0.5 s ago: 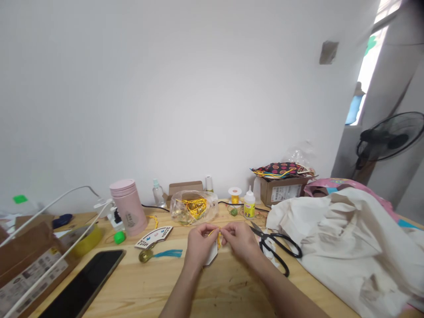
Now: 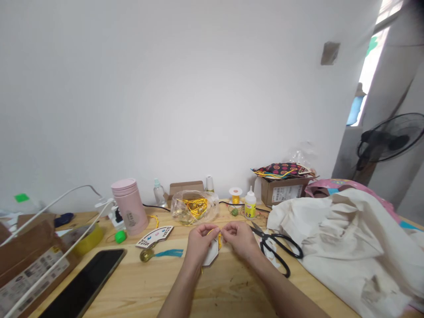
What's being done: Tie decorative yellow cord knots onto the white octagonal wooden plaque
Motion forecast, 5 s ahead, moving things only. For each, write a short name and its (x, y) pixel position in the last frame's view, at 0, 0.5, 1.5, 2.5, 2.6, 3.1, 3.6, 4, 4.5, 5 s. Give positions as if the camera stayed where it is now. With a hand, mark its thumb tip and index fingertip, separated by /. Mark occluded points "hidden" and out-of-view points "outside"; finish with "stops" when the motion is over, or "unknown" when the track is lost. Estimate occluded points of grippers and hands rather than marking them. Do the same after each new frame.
right hand: (222, 229)/(220, 235) (222, 233)/(221, 237) (224, 232)/(222, 234) (223, 233)/(223, 235) (223, 232)/(223, 236) (222, 232)/(223, 236) (223, 233)/(222, 236) (221, 233)/(222, 237) (227, 223)/(224, 225) (222, 229)/(220, 232)

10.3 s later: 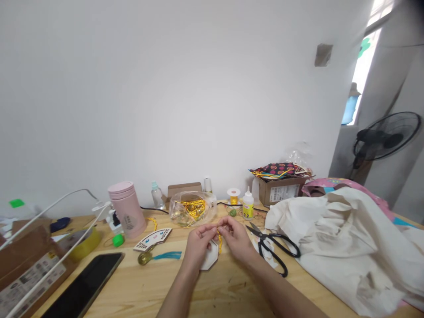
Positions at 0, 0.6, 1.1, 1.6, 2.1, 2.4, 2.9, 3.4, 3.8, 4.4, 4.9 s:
yellow knotted cord: (219, 235) (220, 234) (217, 231) (218, 232) (217, 232) (218, 232) (222, 234) (220, 234) (217, 235) (217, 226) (217, 229)
left hand: (218, 229)/(219, 227) (217, 228)/(217, 227) (214, 226)/(214, 224) (214, 226)/(214, 224) (211, 226)/(210, 223) (213, 230)/(214, 225) (224, 236)/(224, 233) (225, 236)/(221, 237) (222, 231)/(217, 235) (223, 227)/(217, 230) (221, 232)/(220, 230)
right hand: (220, 228)/(219, 227) (223, 222)/(224, 220) (223, 222)/(222, 220) (217, 232)/(220, 227) (226, 226)/(225, 234) (228, 222)/(228, 229) (229, 220)/(230, 226) (228, 221)/(230, 229) (221, 234)/(215, 223) (215, 232)/(213, 228) (216, 232)/(215, 236)

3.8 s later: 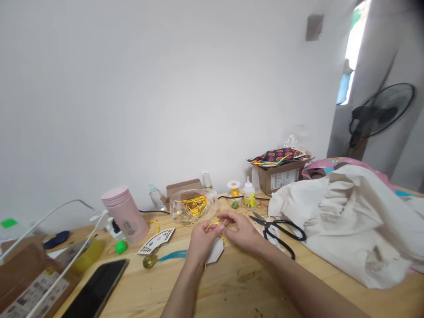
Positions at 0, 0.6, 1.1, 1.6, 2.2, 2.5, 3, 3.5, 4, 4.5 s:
yellow knotted cord: (221, 229) (219, 220) stops
left hand: (225, 224)/(220, 228) (226, 220)/(220, 224) (225, 225)/(223, 224) (222, 222)/(219, 223) (223, 224)/(225, 220) (222, 225)/(223, 223) (220, 223)/(222, 225) (218, 220)/(220, 225) (221, 223)/(220, 222) (217, 218)/(215, 229)
right hand: (225, 227)/(218, 217) (218, 226)/(216, 222) (220, 226)/(218, 230) (219, 227)/(220, 232) (221, 225)/(218, 234) (221, 224)/(223, 235) (220, 226)/(218, 234) (219, 224)/(219, 222) stops

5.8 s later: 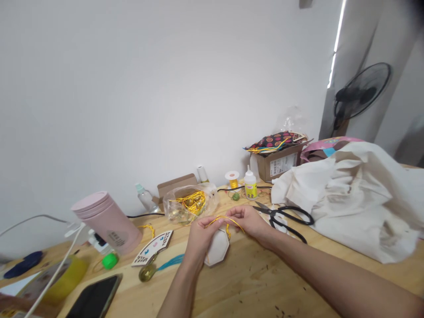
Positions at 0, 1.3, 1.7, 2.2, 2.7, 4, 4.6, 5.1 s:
yellow knotted cord: (225, 220) (223, 217) (223, 218) (224, 217) (233, 227) (223, 221) stops
left hand: (224, 220)/(225, 220) (222, 217)/(223, 220) (221, 216)/(221, 222) (221, 217)/(223, 218) (233, 227)/(232, 226) (222, 217)/(222, 220) stops
right hand: (225, 219)/(225, 220) (235, 201)/(232, 205) (234, 202)/(233, 208) (234, 202)/(233, 206) (234, 202)/(232, 209) (233, 205)/(228, 198) (230, 205)/(227, 218) (231, 210)/(231, 216)

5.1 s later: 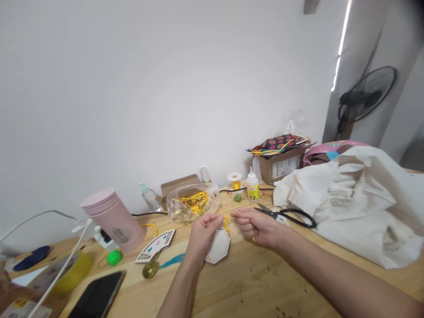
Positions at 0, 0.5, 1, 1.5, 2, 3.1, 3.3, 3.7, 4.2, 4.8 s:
right hand: (234, 211)/(233, 217) (233, 212)/(234, 215) (227, 218)/(223, 216) (226, 224)/(223, 219) (229, 220)/(226, 220) (229, 221)/(223, 220) (229, 220)/(222, 220) (230, 218)/(226, 218) (227, 220)/(228, 220) (229, 218)/(224, 218)

